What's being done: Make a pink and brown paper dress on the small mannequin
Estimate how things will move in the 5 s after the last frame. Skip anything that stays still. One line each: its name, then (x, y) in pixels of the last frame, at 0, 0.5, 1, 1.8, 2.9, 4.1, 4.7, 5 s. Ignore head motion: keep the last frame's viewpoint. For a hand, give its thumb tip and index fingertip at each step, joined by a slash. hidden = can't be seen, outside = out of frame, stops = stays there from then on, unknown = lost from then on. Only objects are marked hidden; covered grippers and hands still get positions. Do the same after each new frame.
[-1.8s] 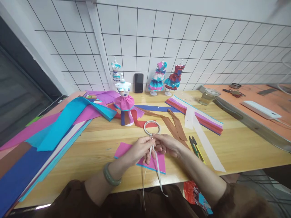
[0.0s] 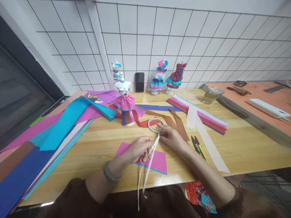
black and yellow thread snips: (198, 148) (198, 146) (175, 147) (162, 146) (203, 157) stops
left hand: (155, 143)/(153, 147) (154, 142)/(154, 145) (154, 144)/(153, 147) (154, 142)/(153, 147) (156, 140)/(153, 144) (158, 153)/(152, 146) (142, 166)/(138, 165) (151, 172)/(146, 170)
right hand: (161, 136)/(156, 125) (200, 147)/(200, 148) (178, 149)/(173, 143) (165, 151)/(161, 142) (159, 140)/(157, 142) (166, 135)/(163, 135) (165, 140)/(160, 136) (170, 141)/(164, 138)

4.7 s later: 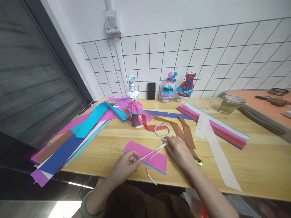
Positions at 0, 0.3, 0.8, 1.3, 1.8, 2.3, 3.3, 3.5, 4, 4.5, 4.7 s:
narrow white tape strip: (151, 154) (156, 156) (161, 157) (159, 161) (157, 164) (195, 171) (173, 165) (173, 166) (171, 166) (165, 157) (165, 155)
left hand: (142, 161)/(139, 160) (148, 165)/(145, 164) (155, 168)/(151, 157) (155, 161)/(146, 148) (155, 165)/(150, 152) (133, 158)/(134, 151) (131, 151)/(131, 150) (133, 150)/(134, 150) (132, 152)/(133, 156) (127, 151)/(128, 155) (127, 148)/(127, 152)
right hand: (168, 144)/(164, 139) (174, 146)/(168, 142) (175, 143)/(170, 138) (171, 151)/(168, 145) (166, 165)/(161, 167) (187, 149)/(185, 151) (146, 150)/(149, 155) (146, 150)/(148, 155) (147, 155)/(143, 148) (163, 159)/(158, 151) (164, 156)/(165, 158)

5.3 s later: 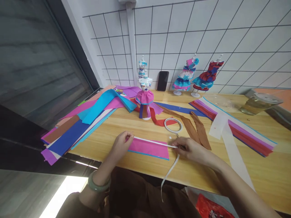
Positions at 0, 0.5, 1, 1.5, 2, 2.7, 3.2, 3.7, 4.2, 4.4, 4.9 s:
narrow white tape strip: (173, 147) (172, 145) (172, 145) (159, 141) (156, 140) stops
left hand: (134, 136)/(134, 140) (133, 134)/(132, 138) (133, 133)/(132, 137) (132, 134)/(130, 138) (128, 133)/(128, 137) (126, 134)/(126, 138) stops
right hand: (176, 149)/(173, 151) (177, 150)/(169, 147) (171, 150)/(170, 149) (168, 142)/(171, 148) (166, 142)/(165, 141) (165, 140)/(166, 146) (165, 140)/(166, 146) (164, 141)/(166, 145) (164, 141)/(165, 144) (166, 141)/(165, 144) (168, 142)/(165, 142)

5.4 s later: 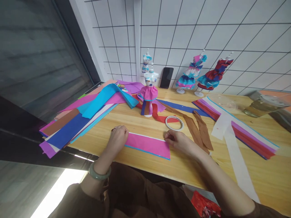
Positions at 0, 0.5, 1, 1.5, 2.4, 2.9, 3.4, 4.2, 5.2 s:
narrow white tape strip: (157, 139) (157, 140) (158, 140) (158, 140) (161, 141) (165, 141) (166, 142) (166, 142) (175, 142)
long cream paper strip: (235, 151) (235, 151) (235, 151) (235, 151) (235, 151) (235, 151) (235, 151) (235, 151) (212, 135)
left hand: (126, 131)/(126, 134) (126, 131)/(127, 134) (136, 136)/(138, 131) (151, 148)/(149, 137) (166, 155)/(162, 141) (165, 154)/(162, 141) (170, 158)/(164, 142) (173, 159)/(167, 143) (173, 159)/(168, 142)
right hand: (169, 140)/(167, 141) (169, 141)/(166, 140) (169, 140)/(164, 140) (167, 139)/(164, 140) (167, 141)/(165, 139) (170, 141)/(165, 136) (172, 143)/(165, 135) (172, 140)/(166, 134) (189, 134)/(183, 129)

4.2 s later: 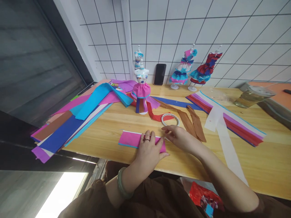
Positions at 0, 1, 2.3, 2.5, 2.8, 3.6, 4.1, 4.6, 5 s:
black and yellow thread snips: hidden hidden (204, 138) (230, 135) (217, 151) (178, 161) (179, 156) (181, 152) (180, 150)
pink paper rectangle with blue edge: (140, 141) (140, 141) (140, 141) (140, 141) (142, 142) (144, 142) (144, 146) (139, 151) (146, 151)
narrow white tape strip: (162, 138) (170, 137) (167, 143) (167, 143) (167, 143) (165, 141) (167, 143) (164, 143) (165, 141)
long cream paper strip: (226, 142) (203, 128) (219, 142) stops
left hand: (169, 154)/(162, 138) (168, 154)/(163, 137) (156, 138)/(154, 138) (151, 134)/(150, 133) (125, 127)/(122, 132) (128, 129)/(125, 126) (129, 131)/(122, 125) (119, 140)/(114, 137) (134, 139)/(133, 134)
right hand: (167, 135)/(161, 130) (182, 129)/(177, 124) (202, 138)/(202, 138) (227, 137)/(227, 137) (214, 148)/(214, 150) (173, 162)/(170, 163) (173, 155)/(173, 149) (178, 151)/(176, 155) (178, 151)/(176, 155)

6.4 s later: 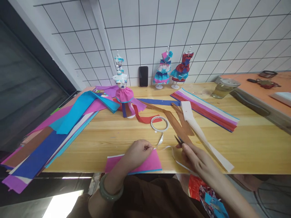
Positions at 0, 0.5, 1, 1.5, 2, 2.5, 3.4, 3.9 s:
black and yellow thread snips: (181, 143) (164, 154) (161, 150) (160, 149) (159, 147) (163, 142) (215, 126) hidden
pink paper rectangle with blue edge: (134, 162) (140, 164) (139, 163) (138, 161) (138, 161) (136, 161) (130, 151) (126, 137)
narrow white tape strip: (172, 150) (172, 148) (172, 147) (171, 147) (172, 148) (174, 152) (178, 160) (178, 160)
left hand: (152, 148)/(153, 154) (154, 147)/(155, 153) (155, 146)/(152, 151) (155, 145)/(153, 152) (155, 145)/(154, 151) (152, 144)/(154, 148) (140, 135)/(141, 135) (141, 130)/(144, 131)
right hand: (181, 148)/(178, 156) (168, 153)/(172, 169) (163, 148)/(168, 163) (161, 147)/(165, 160) (161, 147)/(163, 159) (165, 143)/(165, 154) (213, 132)/(212, 135) unknown

